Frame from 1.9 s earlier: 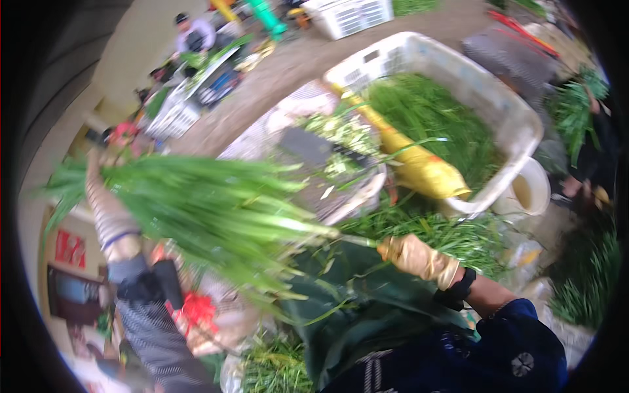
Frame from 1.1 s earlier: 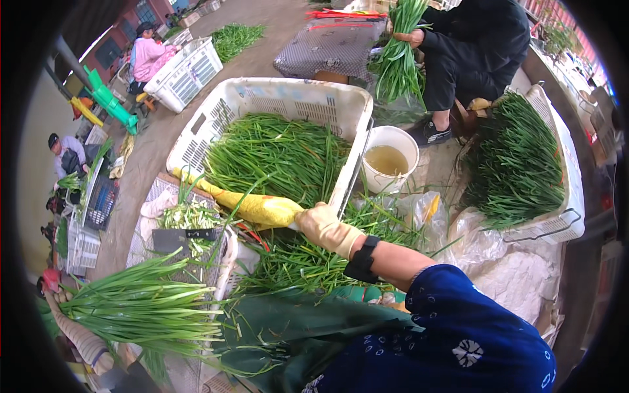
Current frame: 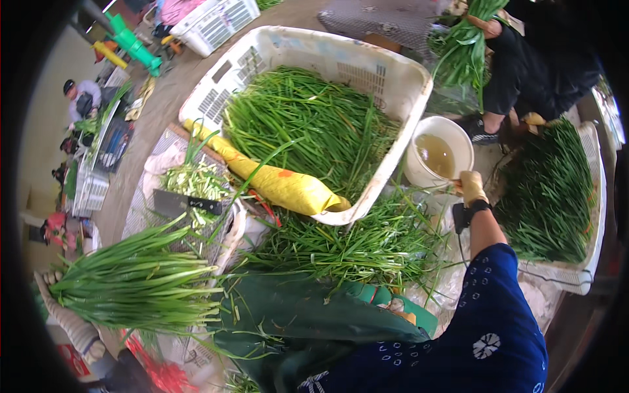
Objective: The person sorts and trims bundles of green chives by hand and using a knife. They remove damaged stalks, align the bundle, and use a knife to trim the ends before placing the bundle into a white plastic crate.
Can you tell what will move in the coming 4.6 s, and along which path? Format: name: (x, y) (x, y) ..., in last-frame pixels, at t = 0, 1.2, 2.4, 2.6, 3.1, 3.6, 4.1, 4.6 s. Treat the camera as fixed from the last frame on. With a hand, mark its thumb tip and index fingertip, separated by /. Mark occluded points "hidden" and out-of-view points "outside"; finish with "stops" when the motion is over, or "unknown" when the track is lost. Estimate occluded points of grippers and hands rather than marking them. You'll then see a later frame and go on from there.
large bundle of green chives: (128, 283) (114, 293) (100, 311) (95, 319) (95, 290) (96, 287) (94, 271) (101, 285)
right hand: (455, 178)/(457, 180) (368, 216)/(372, 215) (231, 277)/(222, 275) (278, 284)/(265, 272) (206, 286)/(192, 306) (244, 296)/(240, 304) (195, 260)/(170, 267) (213, 302)/(188, 296)

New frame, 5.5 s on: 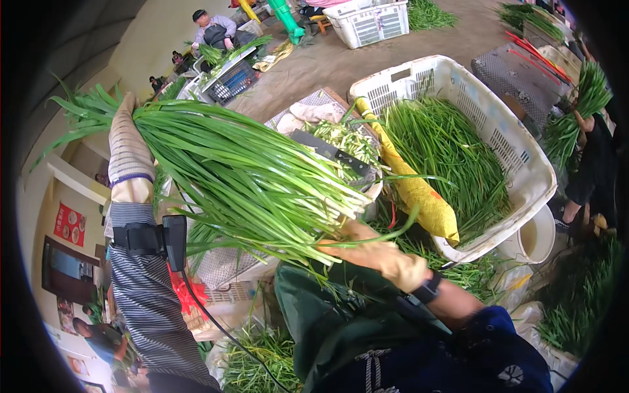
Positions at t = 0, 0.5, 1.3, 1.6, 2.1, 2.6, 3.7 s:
large bundle of green chives: (226, 167) (208, 165) (222, 158) (217, 164) (211, 172) (210, 173) (204, 168)
left hand: (129, 92)/(140, 98) (112, 104)/(120, 111) (119, 94)/(133, 97) (117, 101)/(131, 101) (117, 106)/(131, 109) (130, 97)/(140, 110) (122, 99)/(136, 102)
right hand: (326, 245)/(328, 233) (376, 262)/(380, 230) (325, 205)/(320, 200) (357, 213)/(357, 207) (316, 212)/(314, 212) (318, 222)/(328, 219) (299, 219)/(294, 215)

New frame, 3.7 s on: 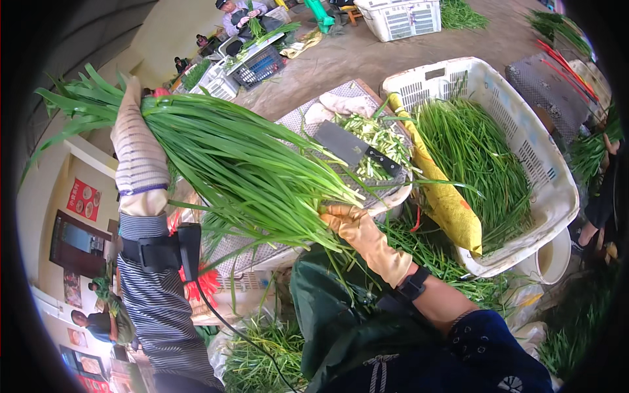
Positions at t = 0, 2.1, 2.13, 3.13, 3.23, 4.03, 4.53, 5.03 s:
large bundle of green chives: (226, 157) (222, 137) (216, 138) (136, 244) (138, 250) (176, 239) (167, 230) (169, 230)
left hand: (137, 81)/(153, 84) (119, 89)/(132, 92) (116, 90)/(130, 92) (67, 191)/(84, 167) (67, 189)/(84, 167) (87, 179)/(100, 176) (71, 188)/(80, 185) (74, 191)/(83, 189)
right hand: (323, 217)/(318, 212) (368, 232)/(335, 212) (365, 221)/(335, 210) (308, 185)/(303, 153) (240, 160)/(239, 133) (296, 274)/(297, 305) (318, 282)/(296, 270) (350, 276)/(349, 275)

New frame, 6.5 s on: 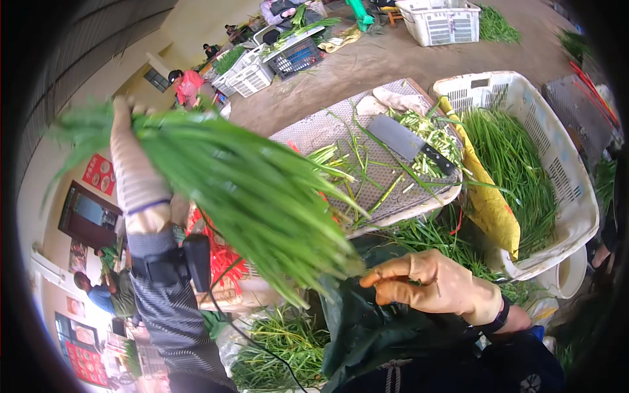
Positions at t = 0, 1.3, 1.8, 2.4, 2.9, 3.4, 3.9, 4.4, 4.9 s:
large bundle of green chives: (236, 187) (295, 103) (301, 100) (273, 127) (243, 121) (212, 143) (219, 170) (218, 172) (220, 160)
left hand: (121, 100)/(135, 104) (210, 3)/(213, 21) outside/(225, 11) (180, 33)/(192, 48) (147, 31)/(156, 43) (120, 78)/(130, 85) (159, 112)/(163, 121) (167, 118)/(168, 124) (166, 96)/(168, 102)
right hand: (377, 294)/(364, 282) (409, 256)/(415, 232) (392, 195)/(373, 187) (432, 226)/(430, 185) (368, 229)/(355, 207) (432, 262)/(418, 254) (374, 208)/(372, 204) (330, 193)/(327, 190) (414, 258)/(417, 228)

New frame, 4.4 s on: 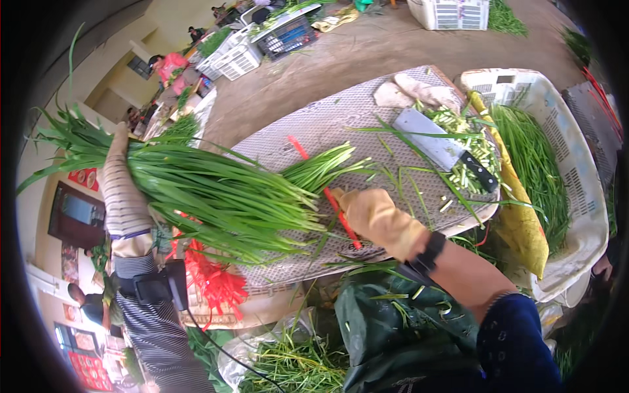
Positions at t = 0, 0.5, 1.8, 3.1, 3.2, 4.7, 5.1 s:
large bundle of green chives: (201, 192) (201, 185) (377, 303) (409, 283) (407, 281) (558, 248) hidden
left hand: (123, 123)/(129, 130) (108, 96)/(119, 101) outside/(336, 379) (411, 344)/(389, 305) (410, 344)/(388, 306) (518, 308)/(523, 262) (530, 392)/(564, 347)
right hand: (348, 209)/(343, 204) (449, 288)/(452, 253) (441, 251)/(394, 251) (421, 318)/(402, 287) (419, 321)/(400, 288) (540, 285)/(550, 249) unknown

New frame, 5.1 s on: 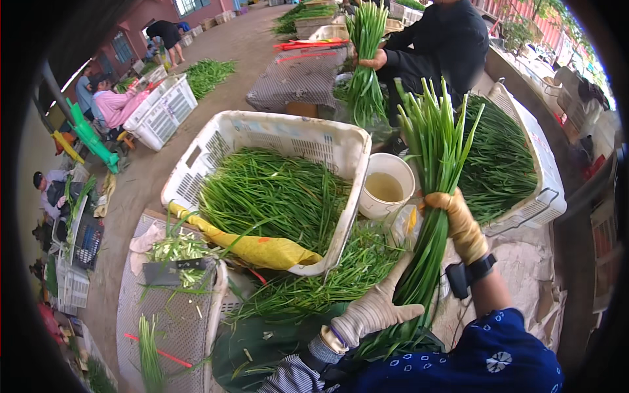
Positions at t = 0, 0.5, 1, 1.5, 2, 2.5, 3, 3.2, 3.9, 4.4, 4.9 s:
large bundle of green chives: (430, 226) (458, 188) (443, 163) (449, 174) (447, 168) (447, 164) (443, 161) (443, 164) (449, 170) (456, 182) (466, 202)
left hand: (423, 309)/(405, 248) (354, 257)/(344, 218) (354, 264)/(347, 227) (356, 264)/(349, 228) (358, 262)/(349, 225) (359, 262)/(349, 221) (361, 259)/(350, 221) (361, 259)/(349, 220) (359, 256)/(348, 219) (346, 263)/(329, 231) (311, 313)/(299, 288)
right hand: (426, 200)/(420, 195) (423, 195)/(423, 187) (398, 187)/(401, 187) (390, 190)/(390, 189) (400, 185)/(400, 185) (400, 190)/(401, 189) (397, 188)/(397, 185) (396, 184)/(397, 181) (400, 187)/(401, 184) (404, 192)/(404, 187) (424, 203)/(425, 192)

